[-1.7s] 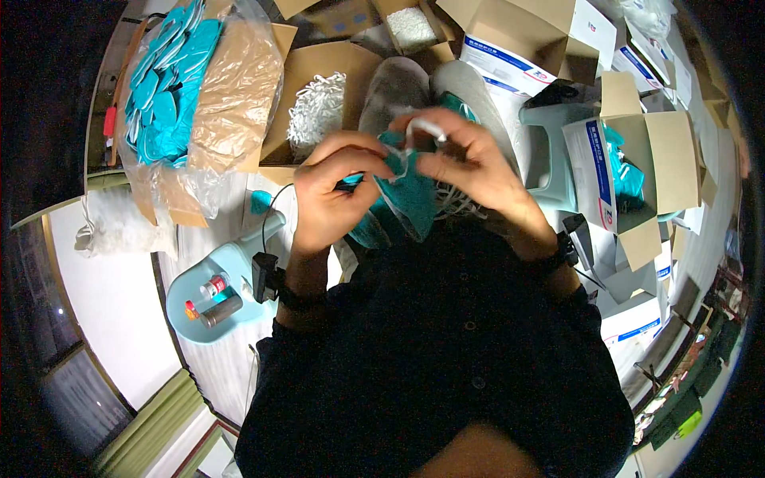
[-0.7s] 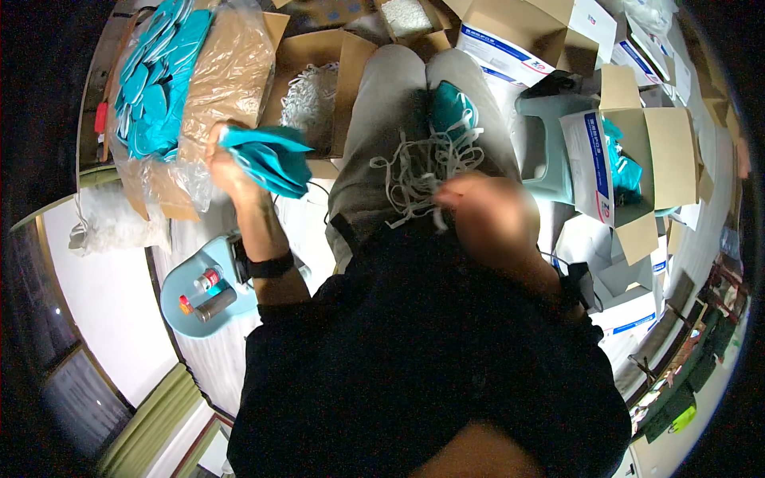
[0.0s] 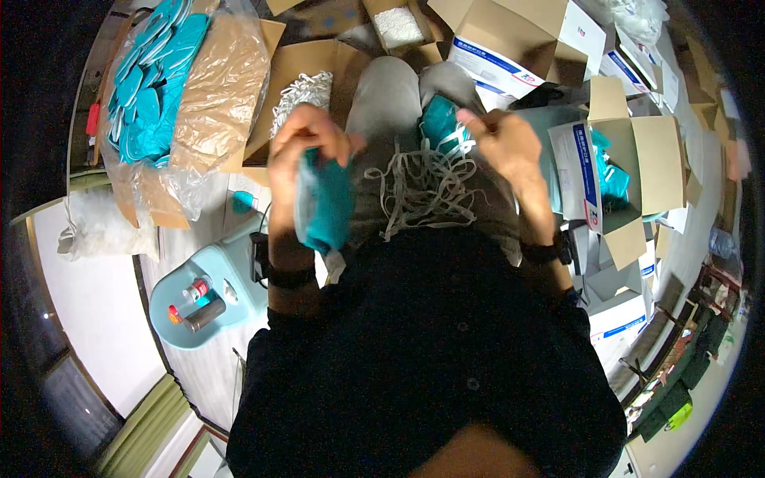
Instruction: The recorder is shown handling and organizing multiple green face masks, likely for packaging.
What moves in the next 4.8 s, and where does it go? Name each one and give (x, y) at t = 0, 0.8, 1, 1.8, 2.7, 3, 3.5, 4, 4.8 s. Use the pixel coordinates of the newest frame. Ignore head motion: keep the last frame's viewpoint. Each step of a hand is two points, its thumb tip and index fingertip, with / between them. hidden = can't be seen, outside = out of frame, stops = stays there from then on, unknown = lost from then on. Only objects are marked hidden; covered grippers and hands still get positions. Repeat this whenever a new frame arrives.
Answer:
stack of teal masks: (323, 201) (395, 221) (393, 233) (392, 241) (392, 241) (373, 252) (365, 237) (383, 261) (355, 265)
teal face mask: (443, 124) (423, 160) (431, 161) (430, 172) (418, 163) (404, 185) (419, 206) (397, 139) (363, 164)
left hand: (313, 132)/(323, 139) (404, 148)/(397, 145) (409, 153)/(403, 149) (382, 164)/(382, 164) (386, 179)/(385, 174) (350, 195)/(355, 191) (371, 187)/(384, 179) (398, 181)/(391, 190) (357, 191)/(350, 204)
right hand: (461, 121)/(484, 129) (454, 135)/(445, 123) (454, 137)/(446, 126) (471, 168)/(472, 170) (461, 111)/(452, 121) (498, 108)/(489, 106) (420, 182)/(406, 166) (411, 159)/(413, 158) (405, 110)/(402, 111)

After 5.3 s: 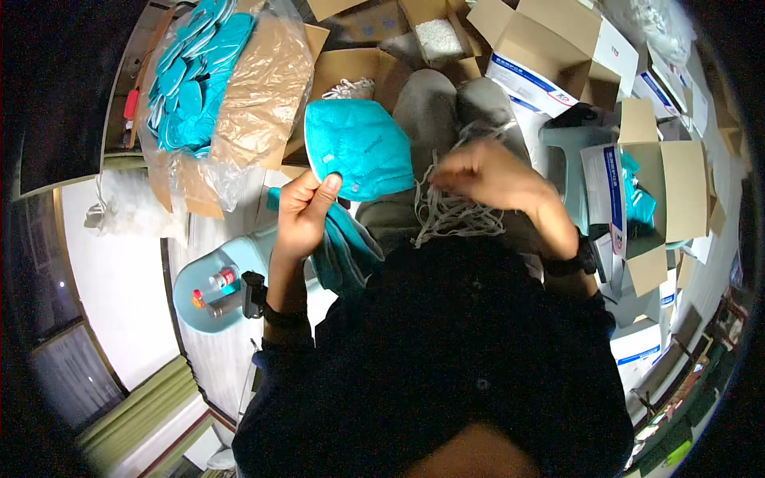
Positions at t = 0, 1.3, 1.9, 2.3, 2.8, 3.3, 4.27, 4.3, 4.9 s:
stack of teal masks: (342, 249) (185, 104) (183, 126) (188, 123) (188, 121) hidden hidden hidden hidden
bundle of white elastic straps: (457, 213) (457, 213) (444, 196) (452, 190) (314, 73) hidden hidden hidden hidden
bunch of teal masks with straps: hidden hidden hidden hidden hidden hidden (627, 159) (627, 158) (677, 183)
left hand: (338, 180)/(352, 177) (206, 115)/(188, 113) (212, 113)/(212, 131) (223, 114)/(219, 126) (215, 123)/(206, 122) (230, 143)/(208, 140) (353, 147)/(351, 134) (354, 145)/(352, 133) (389, 116)/(390, 109)
right hand: (457, 164)/(448, 158) (507, 119)/(503, 108) (438, 192)/(435, 154) (452, 199)/(449, 191) (342, 81)/(350, 44) (573, 148)/(570, 141) (599, 163)/(608, 177) (600, 162)/(607, 175) (650, 196)/(654, 193)

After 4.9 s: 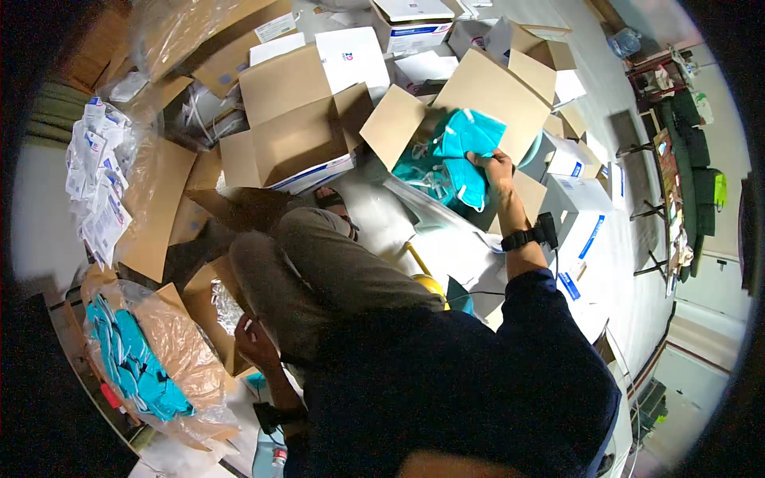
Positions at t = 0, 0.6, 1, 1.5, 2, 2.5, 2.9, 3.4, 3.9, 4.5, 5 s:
bunch of teal masks with straps: (469, 149) (482, 124) (284, 311) (335, 317) (287, 329) stops
teal face mask: hidden hidden hidden hidden (306, 260) (302, 236) (273, 279) (210, 338) (260, 317) (327, 288) (298, 324)
left hand: (252, 319)/(248, 313) (242, 297)/(242, 288) (210, 311)/(223, 270) (307, 280)/(287, 264) (294, 290)/(282, 274) (350, 315)/(351, 303) (243, 382)/(271, 377) (209, 337)/(237, 320) (270, 349)/(289, 361) (291, 353)/(302, 366) (265, 330)/(286, 340)
right hand: (470, 158)/(472, 148) (500, 135)/(499, 125) (329, 275)/(316, 243) (364, 292)/(352, 282) (313, 232)/(312, 223) (314, 197)/(311, 190) (304, 216)/(295, 209) (272, 278)/(263, 269) (276, 347)/(285, 336) (331, 183)/(340, 190) (296, 273)/(303, 268)

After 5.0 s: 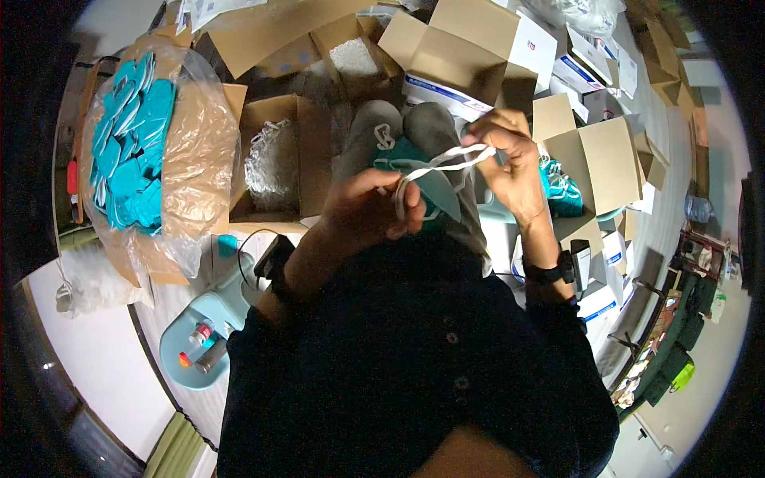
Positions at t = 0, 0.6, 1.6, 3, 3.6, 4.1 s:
teal face mask: (435, 191) (489, 186) (486, 203) hidden hidden hidden
left hand: (391, 173)/(412, 198) (387, 169)/(377, 159) (383, 147)/(369, 139) (441, 141)/(442, 138) (452, 153)/(452, 155) (465, 168)/(462, 160)
right hand: (473, 147)/(481, 148) (486, 162)/(487, 166) (423, 173)/(433, 166) (502, 142)/(496, 137) (506, 132)/(500, 126) (506, 128)/(499, 123)

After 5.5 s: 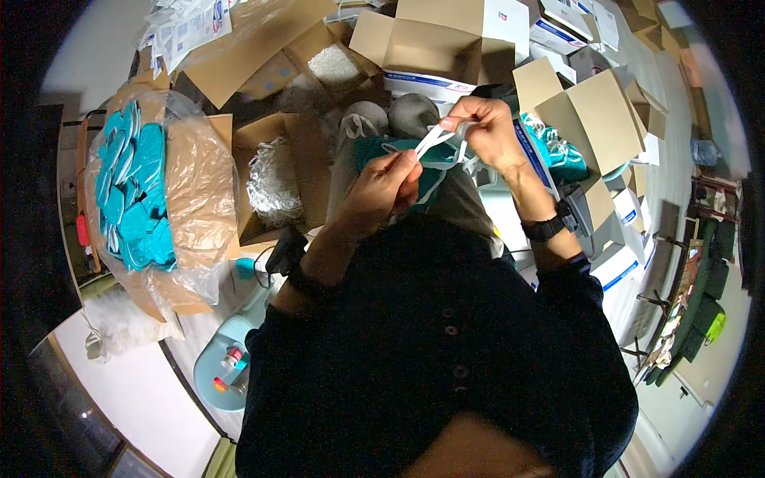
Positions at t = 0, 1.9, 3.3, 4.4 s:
teal face mask: hidden (457, 126) (436, 199) (443, 183)
left hand: (413, 153)/(410, 180) (416, 132)/(413, 134) (418, 163)/(413, 188) (399, 168)/(417, 167)
right hand: (446, 123)/(449, 126) (469, 116)/(467, 127) (427, 162)/(437, 168) (487, 126)/(494, 125)

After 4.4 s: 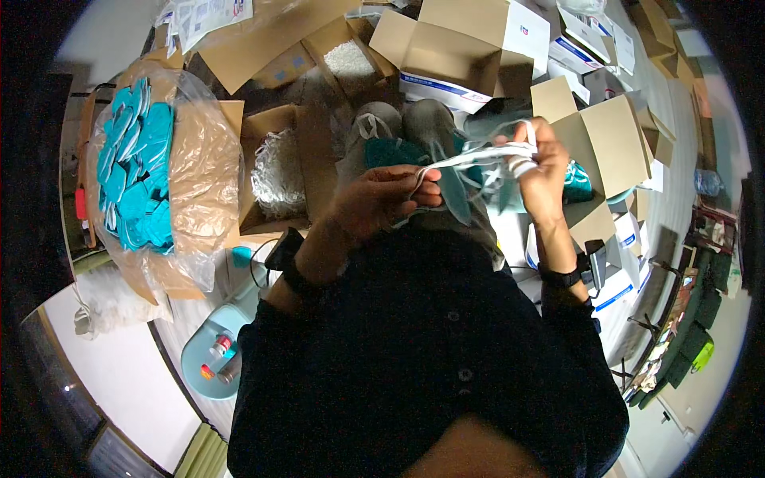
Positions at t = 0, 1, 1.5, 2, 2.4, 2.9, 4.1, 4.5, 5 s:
teal face mask: (454, 194) (490, 189) (499, 205) hidden hidden hidden hidden hidden hidden
teal face mask: hidden (405, 176) (412, 161) (462, 132) (483, 128) (489, 127) (448, 152) (430, 141) (452, 146)
left hand: (411, 174)/(429, 175) (393, 173)/(377, 160) (402, 146)/(405, 147) (432, 139)/(423, 125) (431, 135)/(426, 122) (448, 133)/(445, 123) (421, 142)/(428, 169) (423, 166)/(419, 187) (422, 181)/(420, 204)
right hand: (504, 141)/(510, 140) (513, 165)/(504, 162) (491, 177)/(498, 159) (492, 147)/(491, 159) (523, 142)/(517, 146) (528, 134)/(522, 140) (513, 123)/(505, 119) (431, 173)/(430, 183) (471, 116)/(481, 122)

